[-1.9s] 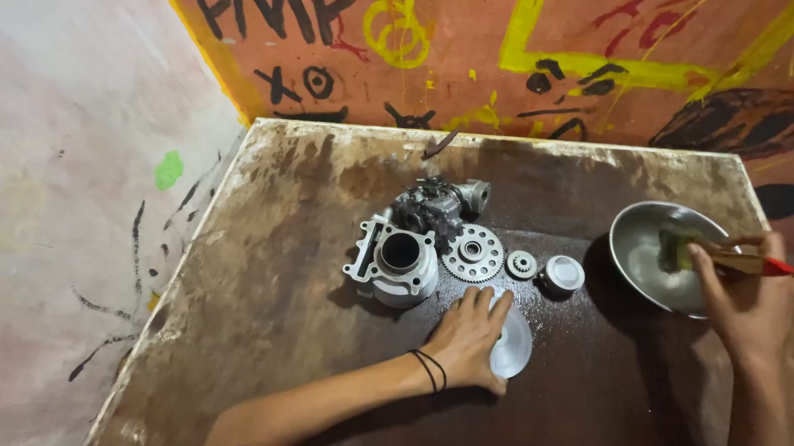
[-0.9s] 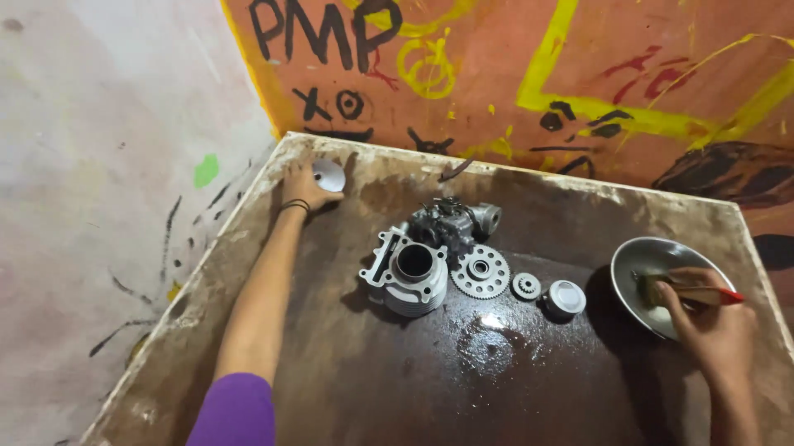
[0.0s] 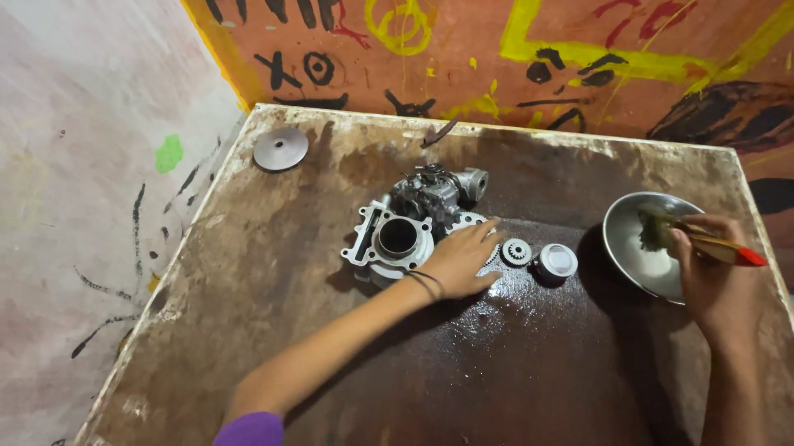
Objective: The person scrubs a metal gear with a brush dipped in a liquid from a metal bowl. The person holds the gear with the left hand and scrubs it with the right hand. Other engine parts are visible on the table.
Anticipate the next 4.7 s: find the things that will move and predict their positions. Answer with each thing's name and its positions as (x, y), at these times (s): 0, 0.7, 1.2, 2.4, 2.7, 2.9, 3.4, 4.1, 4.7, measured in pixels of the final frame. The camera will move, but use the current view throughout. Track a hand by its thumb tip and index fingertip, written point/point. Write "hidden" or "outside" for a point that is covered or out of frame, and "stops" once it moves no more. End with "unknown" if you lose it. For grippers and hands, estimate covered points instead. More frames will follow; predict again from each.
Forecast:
large perforated metal gear: (470, 235) (481, 289) (491, 302) (495, 310) stops
red-tipped paintbrush: (698, 240) (685, 246) (550, 272) (548, 284) (534, 283) (539, 290) (535, 292) (539, 288) (547, 286)
left hand: (501, 278)/(500, 236) (481, 303)/(473, 275) (505, 396)/(511, 351) (512, 402)/(504, 338) (510, 403)/(505, 342) (510, 400)/(503, 341) (510, 401)/(506, 352) (510, 400)/(498, 350) (508, 401)/(499, 351)
right hand: (674, 234)/(691, 231) (662, 243)/(672, 237) (541, 277)/(551, 261) (536, 297)/(533, 284) (523, 291)/(519, 273) (533, 303)/(527, 287) (526, 304)/(524, 293) (535, 305)/(530, 290) (533, 301)/(534, 286)

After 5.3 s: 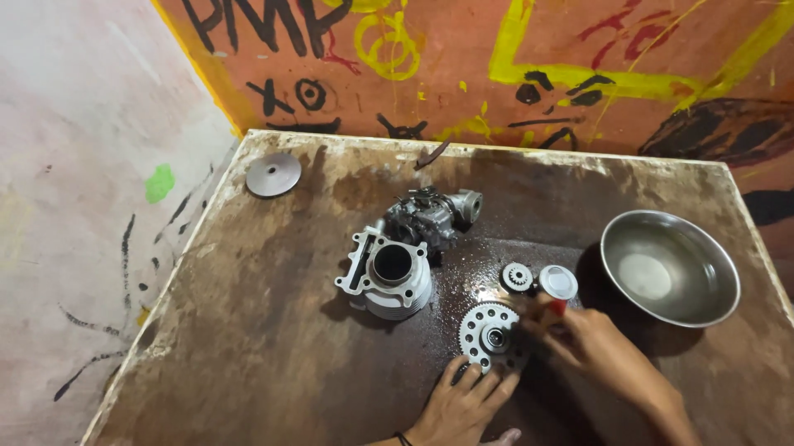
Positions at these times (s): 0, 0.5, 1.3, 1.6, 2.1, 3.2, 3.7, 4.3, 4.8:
large perforated metal gear: (495, 338) (494, 342) (496, 343) (498, 344) (508, 357) (496, 359) (493, 351) (492, 351) (491, 345)
red-tipped paintbrush: (545, 318) (544, 314) (538, 307) (538, 307) (542, 323) (551, 342) (538, 326) (538, 330) (556, 340)
left hand: (517, 435)/(509, 373) (515, 433)/(506, 373) (516, 433)/(505, 371) (516, 432)/(507, 368) (513, 426)/(504, 361) (491, 377)/(482, 340) (493, 372)/(481, 334) (489, 370)/(479, 330) (492, 363)/(478, 327)
right hand: (536, 336)/(527, 313) (540, 333)/(533, 311) (528, 320)/(528, 308) (534, 322)/(528, 305) (532, 342)/(532, 329) (534, 356)/(534, 341) (516, 332)/(528, 335) (515, 330)/(518, 320) (517, 348)/(518, 325)

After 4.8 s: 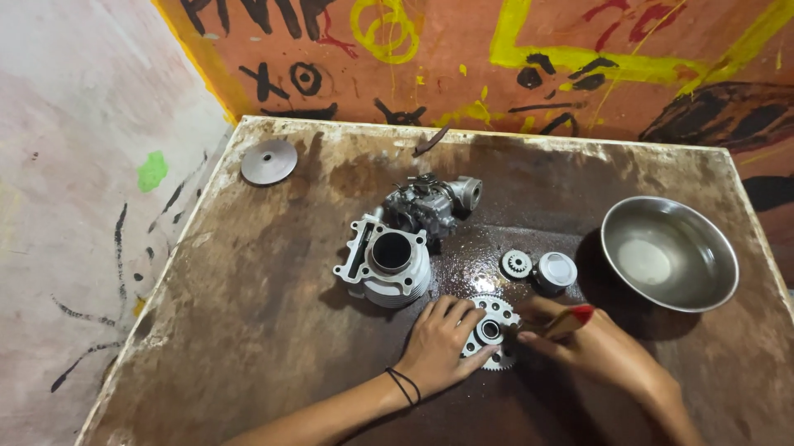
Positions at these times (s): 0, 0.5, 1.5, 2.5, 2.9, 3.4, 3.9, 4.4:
red-tipped paintbrush: (556, 327) (538, 333) (520, 350) (537, 332) (533, 340) (531, 334) (521, 360) (520, 352)
left hand: (491, 350)/(478, 314) (499, 372)/(483, 298) (503, 376)/(482, 296) stops
right hand: (517, 336)/(518, 313) (511, 347)/(507, 325) (527, 357)/(504, 338) (521, 341)/(513, 328) (519, 356)/(500, 333) (513, 342)/(501, 326) (506, 376)/(492, 364) (505, 365)/(493, 353)

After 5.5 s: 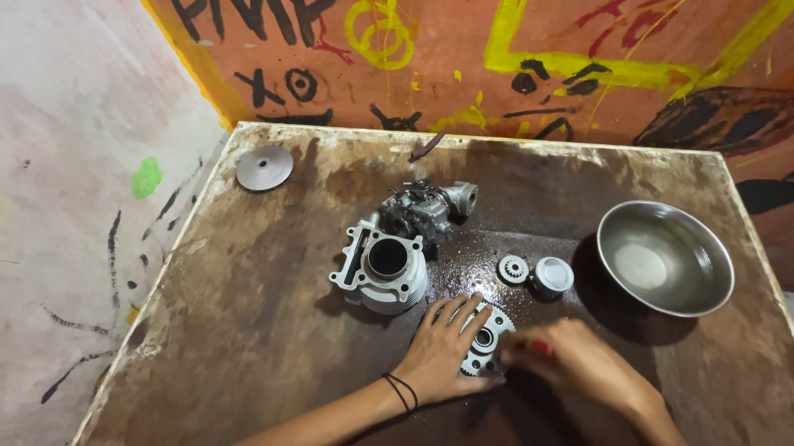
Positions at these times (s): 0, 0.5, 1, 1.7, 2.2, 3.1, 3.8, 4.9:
right hand: (511, 362)/(498, 343) (512, 347)/(502, 329) (506, 358)/(496, 340) (514, 388)/(499, 379) (506, 362)/(493, 340) (510, 383)/(489, 369) (516, 364)/(500, 350) (514, 362)/(502, 345)

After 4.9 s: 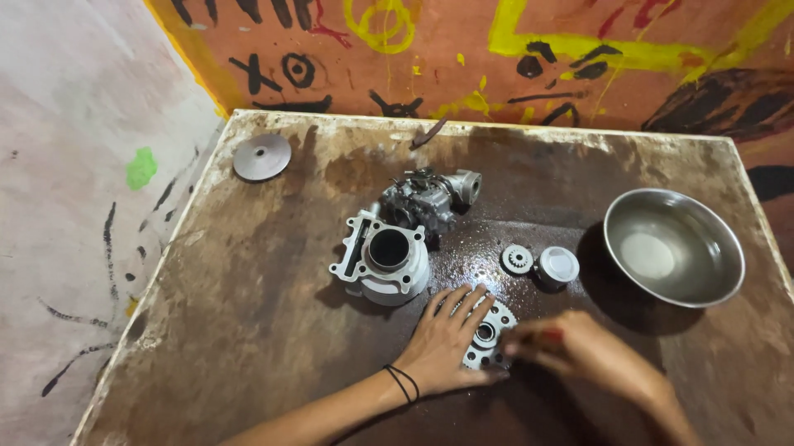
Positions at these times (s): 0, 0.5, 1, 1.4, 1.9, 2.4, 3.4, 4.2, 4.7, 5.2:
red-tipped paintbrush: (533, 341) (525, 349) (531, 338) (522, 356) (528, 335) (526, 337) (537, 324) (541, 320) (525, 341) (528, 337)
right hand: (518, 355)/(506, 338) (507, 364)/(499, 345) (510, 346)/(502, 327) (505, 380)/(493, 367) (514, 342)/(503, 322) (504, 353)/(496, 339) (514, 332)/(510, 314) (512, 331)/(512, 317) (500, 362)/(497, 353) (500, 346)/(498, 332)

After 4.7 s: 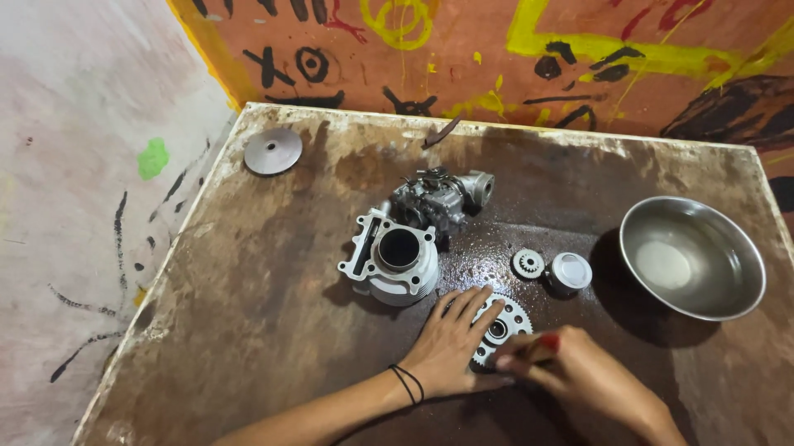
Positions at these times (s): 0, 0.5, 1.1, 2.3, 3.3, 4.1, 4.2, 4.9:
red-tipped paintbrush: (535, 351) (538, 347) (544, 350) (553, 331) (546, 341) (534, 349) (542, 335) (540, 356)
right hand: (509, 371)/(506, 361) (509, 355)/(507, 340) (518, 367)/(505, 351) (528, 347)/(511, 332) (520, 348)/(518, 335) (506, 358)/(504, 343) (518, 341)/(519, 326) (511, 374)/(498, 353)

